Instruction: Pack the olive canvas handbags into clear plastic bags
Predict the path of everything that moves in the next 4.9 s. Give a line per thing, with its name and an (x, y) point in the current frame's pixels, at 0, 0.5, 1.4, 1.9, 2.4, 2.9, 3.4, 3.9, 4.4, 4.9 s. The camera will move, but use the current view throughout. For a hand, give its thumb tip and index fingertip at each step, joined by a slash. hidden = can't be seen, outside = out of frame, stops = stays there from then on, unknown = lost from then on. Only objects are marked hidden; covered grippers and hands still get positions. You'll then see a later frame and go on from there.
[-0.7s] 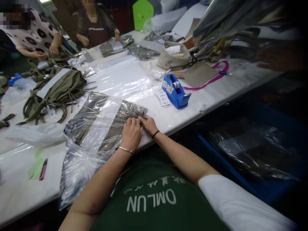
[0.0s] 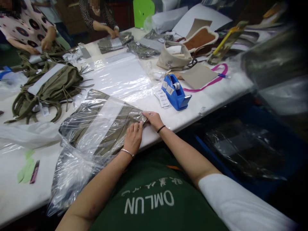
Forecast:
olive handbag in clear plastic bag: (101, 128) (98, 127) (99, 128) (99, 128) (97, 129) (99, 142) (105, 134) (105, 129) (95, 134) (90, 133)
left hand: (139, 132)/(142, 123) (140, 133)/(143, 127) (139, 133)/(141, 126) (140, 132)/(139, 130) (133, 132)/(136, 124) (136, 157)/(145, 149) (138, 158)/(146, 152) (71, 157)/(81, 153) (122, 148)/(127, 138) (113, 158)/(114, 143)
right hand: (142, 113)/(143, 116) (153, 112)/(152, 113) (187, 107)/(188, 109) (142, 126)/(147, 127) (136, 126)/(137, 126) (134, 113)/(136, 121) (129, 109)/(132, 104) (113, 148)/(115, 145) (140, 122)/(138, 118) (121, 131)/(124, 134)

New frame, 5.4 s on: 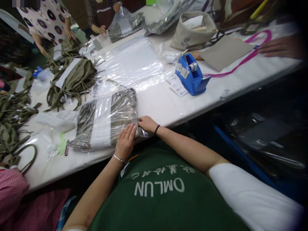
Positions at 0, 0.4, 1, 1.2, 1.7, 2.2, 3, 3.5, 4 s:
olive handbag in clear plastic bag: (105, 122) (103, 122) (102, 127) (103, 127) (104, 126) (101, 126) (100, 126) (93, 127) (104, 129)
left hand: (132, 138)/(136, 126) (133, 138)/(135, 126) (138, 142)/(143, 133) (136, 142)/(143, 133) (136, 144)/(143, 133) (138, 141)/(142, 133) (131, 139)/(136, 129) (122, 130)/(120, 117) (139, 144)/(140, 132)
right hand: (136, 122)/(138, 126) (133, 124)/(138, 128) (139, 129)/(144, 129) (156, 109)/(157, 111) (206, 68)/(200, 74) (192, 95)/(196, 98) (142, 129)/(143, 127) unknown

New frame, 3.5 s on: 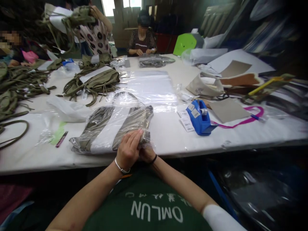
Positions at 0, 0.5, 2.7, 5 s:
olive handbag in clear plastic bag: (115, 130) (105, 128) outside hidden
olive canvas handbag with white band: (94, 80) (94, 80) hidden (102, 70)
left hand: (138, 142)/(144, 131) (145, 162)/(151, 151) (199, 178)/(194, 171) (99, 60)/(92, 61)

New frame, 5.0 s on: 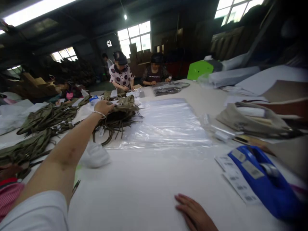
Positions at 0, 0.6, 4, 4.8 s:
olive canvas handbag with white band: (118, 110) (155, 172) (133, 211) (133, 206)
left hand: (114, 105)/(109, 106) outside unknown
right hand: (183, 215)/(176, 209) (207, 197)/(194, 196) outside (179, 200)/(175, 181)

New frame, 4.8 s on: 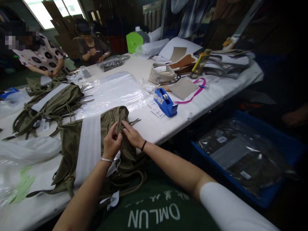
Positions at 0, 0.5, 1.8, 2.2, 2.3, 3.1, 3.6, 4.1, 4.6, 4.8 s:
olive canvas handbag with white band: (92, 149) (92, 148) (123, 129) (120, 139) (101, 147) (103, 149) (101, 148) (100, 149) stops
right hand: (125, 131)/(122, 123) (129, 127)/(131, 120) (127, 127)/(127, 122) (129, 127)/(131, 122) (129, 129)/(132, 122) (129, 123)/(131, 120) (133, 122)/(133, 120) (130, 131)/(129, 125) (131, 124)/(131, 122) (129, 126)/(132, 119)

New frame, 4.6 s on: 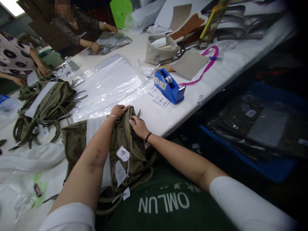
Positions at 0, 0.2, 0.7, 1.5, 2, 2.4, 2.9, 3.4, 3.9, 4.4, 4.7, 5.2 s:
olive canvas handbag with white band: (101, 153) (101, 154) (100, 155) (126, 126) (123, 132) (100, 153) (101, 147) (105, 138) (106, 139) (106, 142) (105, 140) (110, 141)
left hand: (130, 107)/(125, 113) (129, 107)/(124, 113) (130, 106)/(126, 113) (132, 111)/(133, 113) (138, 112)/(132, 115) (137, 110)/(131, 111) (133, 103)/(126, 107) (131, 96)/(126, 100) (130, 95)/(126, 100) (127, 98)/(126, 101) (126, 98)/(126, 101) (122, 99)/(122, 103)
right hand: (131, 120)/(130, 117) (130, 122)/(131, 114) (128, 125)/(129, 125) (133, 122)/(134, 123) (134, 121)/(135, 123) (147, 130)/(145, 126) (139, 138)/(143, 139) (141, 125)/(145, 128) (141, 119)/(142, 117) (125, 107)/(124, 98) (126, 118)/(127, 109) (126, 98)/(127, 95)

